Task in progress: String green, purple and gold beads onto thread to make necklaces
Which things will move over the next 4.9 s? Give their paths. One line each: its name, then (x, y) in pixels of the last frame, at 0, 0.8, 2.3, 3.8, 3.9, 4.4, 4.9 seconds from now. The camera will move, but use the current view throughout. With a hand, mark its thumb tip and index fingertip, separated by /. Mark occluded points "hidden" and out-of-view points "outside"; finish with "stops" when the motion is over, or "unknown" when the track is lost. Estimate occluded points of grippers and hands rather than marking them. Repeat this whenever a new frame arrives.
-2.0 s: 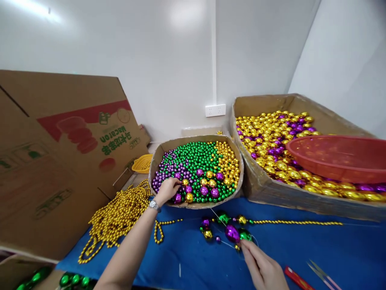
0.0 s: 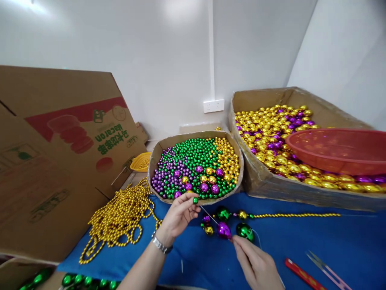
long beading needle: (209, 215) (216, 212) (224, 217) hidden hidden (213, 209) (207, 209)
large purple bead: (224, 230) (230, 227) (231, 225) (229, 232) (230, 232) (237, 236) (233, 235)
small green bead: (195, 201) hidden hidden hidden hidden (229, 229) (224, 226)
large gold bead: hidden hidden (216, 205) (212, 212) (212, 213) (221, 219) (214, 216)
left hand: (194, 199)/(197, 196) (207, 199)/(208, 193) (213, 203)/(212, 195) (214, 214)/(211, 204) (215, 216)/(212, 206) (182, 182)/(184, 179) (187, 184)/(189, 180)
right hand: (238, 246)/(229, 237) (243, 244)/(235, 235) (245, 241)/(236, 234) (242, 249)/(236, 240) (239, 246)/(234, 237) (244, 241)/(239, 231) (242, 240)/(237, 228)

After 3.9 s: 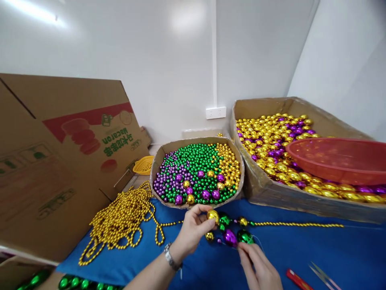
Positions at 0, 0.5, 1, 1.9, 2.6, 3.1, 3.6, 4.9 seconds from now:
long beading needle: hidden (214, 214) (208, 214) (207, 215) (209, 214) (210, 220) (232, 229) (314, 200)
partly strung multicolor bead necklace: (224, 222) (224, 222) (224, 222) (224, 222) (224, 222) (224, 222) (224, 231) (239, 243)
large purple bead: (230, 238) (237, 243) (233, 241) (235, 242) (238, 242) (233, 245) (233, 258) (265, 258)
large gold bead: (212, 217) (222, 224) (215, 221) (215, 223) (217, 222) (216, 226) (237, 255) (188, 250)
small purple bead: hidden hidden (190, 188) (202, 207) (202, 210) (209, 219) hidden (197, 254)
left hand: (216, 220)/(212, 210) (184, 186)/(185, 183) (189, 187)/(191, 184) (201, 206)/(201, 203) (202, 207)/(202, 204) (208, 214)/(208, 216) (226, 210)/(228, 213) (239, 249)/(233, 257)
right hand: (239, 252)/(234, 243) (244, 247)/(239, 237) (242, 246)/(237, 234) (245, 246)/(241, 236) (248, 251)/(245, 240) (242, 254)/(238, 240) (239, 245)/(230, 240) (312, 233)/(300, 229)

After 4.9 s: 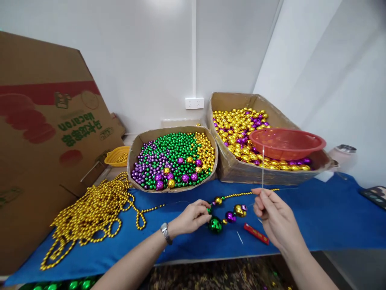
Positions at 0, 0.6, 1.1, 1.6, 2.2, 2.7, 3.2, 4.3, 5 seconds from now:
long beading needle: (263, 169) (258, 179) (259, 181) (312, 175) (287, 173) (243, 181) (211, 198) (189, 226) (187, 211)
partly strung multicolor bead necklace: (212, 211) (200, 206) (188, 204) (181, 204) (176, 207) (188, 204) stops
large purple bead: (230, 217) (230, 217) (192, 218) (162, 219) (155, 221) stops
extra-large green bead: hidden hidden hidden hidden hidden hidden hidden (167, 210) (198, 222)
left hand: (212, 215)/(208, 223) (170, 205)/(172, 208) (226, 233)/(224, 232) (184, 218)/(190, 214) (119, 248)/(121, 236) unknown
right hand: (260, 192)/(254, 191) (256, 201)/(250, 200) (258, 202)/(252, 202) (292, 191)/(291, 191) (271, 189)/(271, 188) (241, 203)/(237, 201) (219, 221)/(213, 217) (208, 241)/(199, 235) (210, 233)/(203, 229)

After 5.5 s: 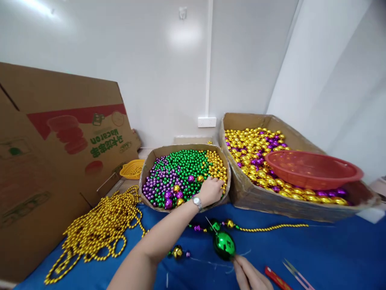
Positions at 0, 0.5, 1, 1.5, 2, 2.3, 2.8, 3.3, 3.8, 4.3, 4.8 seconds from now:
long beading needle: (212, 228) (227, 219) (223, 223) (221, 241) (228, 221) (226, 225) (219, 231) (219, 232) (223, 239) (220, 219) (217, 218)
extra-large green bead: (226, 248) (250, 240) (244, 244) (232, 259) (234, 269) stops
small gold bead: hidden hidden (217, 209) (224, 248) hidden hidden hidden hidden hidden hidden hidden
large purple bead: hidden hidden (197, 199) (197, 199) (199, 200) (200, 201) (202, 203) (202, 205) (209, 216) (231, 238) (229, 238)
left hand: (222, 189)/(225, 187) (223, 185)/(224, 184) (215, 206)/(216, 205) (222, 230)/(223, 233) (207, 200)/(211, 197) (201, 198)/(205, 196) (198, 199)/(200, 201) (199, 201)/(200, 203) (208, 215)/(208, 211) (201, 197)/(203, 196) (202, 194)/(203, 193)

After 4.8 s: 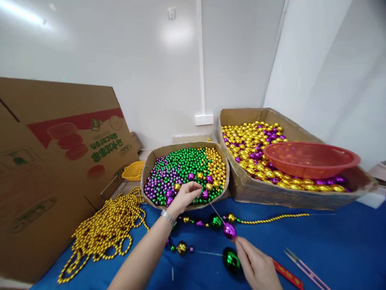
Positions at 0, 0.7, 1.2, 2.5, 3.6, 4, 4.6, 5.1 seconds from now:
long beading needle: (217, 213) (214, 216) (218, 216) (215, 215) (215, 208) (215, 205) (205, 209) (205, 210)
large purple bead: (229, 230) (227, 233) (229, 232) (229, 233) (230, 236) (236, 236) (229, 238) (230, 239)
small green bead: hidden (205, 201) (209, 204) (222, 225) (222, 225) (229, 225) (220, 226) (220, 227)
large gold bead: hidden hidden hidden (204, 199) (213, 217) (221, 215) (212, 218) (212, 219)
small purple bead: hidden hidden hidden hidden hidden hidden (188, 195) (197, 203)
left hand: (201, 191)/(202, 190) (204, 201)/(207, 197) (208, 197)/(212, 194) (205, 199)/(206, 190) (213, 219)/(206, 194) (156, 187)/(160, 188) (186, 193)/(189, 189) (195, 199)/(199, 199)
right hand: (239, 246)/(231, 240) (237, 249)/(229, 242) (239, 247)/(231, 242) (239, 248)/(231, 241) (237, 240)/(232, 225) (243, 242)/(237, 225) (239, 244)/(231, 226) (240, 246)/(233, 228)

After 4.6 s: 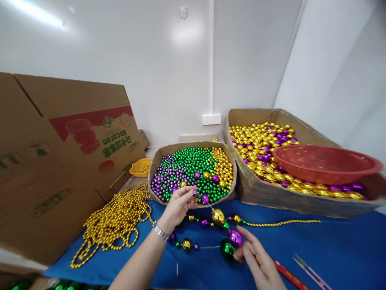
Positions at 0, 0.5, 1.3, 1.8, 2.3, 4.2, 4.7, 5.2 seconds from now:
long beading needle: (211, 207) (211, 209) (233, 213) (257, 217) hidden outside (334, 207) (286, 204)
partly strung multicolor bead necklace: (203, 224) (203, 224) (203, 224) (203, 222) (204, 226) (193, 224) stops
extra-large green bead: (227, 248) (227, 248) (227, 248) (227, 248) (220, 245) (179, 233) stops
large purple bead: (235, 238) (236, 239) (258, 251) (249, 254) hidden (197, 235) stops
small green bead: (226, 226) (226, 226) hidden hidden hidden hidden (205, 238) (205, 238)
large gold bead: (218, 217) (218, 218) (252, 241) (258, 246) (261, 263) hidden (211, 242) (211, 242)
small purple bead: (195, 193) (204, 201) hidden hidden (263, 259) hidden (223, 250) (223, 250)
left hand: (193, 191)/(196, 187) (202, 197)/(206, 198) (251, 231)/(251, 229) (267, 207)/(266, 209) (262, 274)/(259, 248) (221, 250)/(226, 242) (141, 250)/(143, 248) unknown
right hand: (245, 244)/(238, 226) (247, 247)/(239, 228) (261, 256)/(252, 234) (264, 238)/(254, 229) (275, 234)/(263, 230) (357, 226)/(352, 225) (312, 226)/(308, 224) (280, 235)/(273, 230)

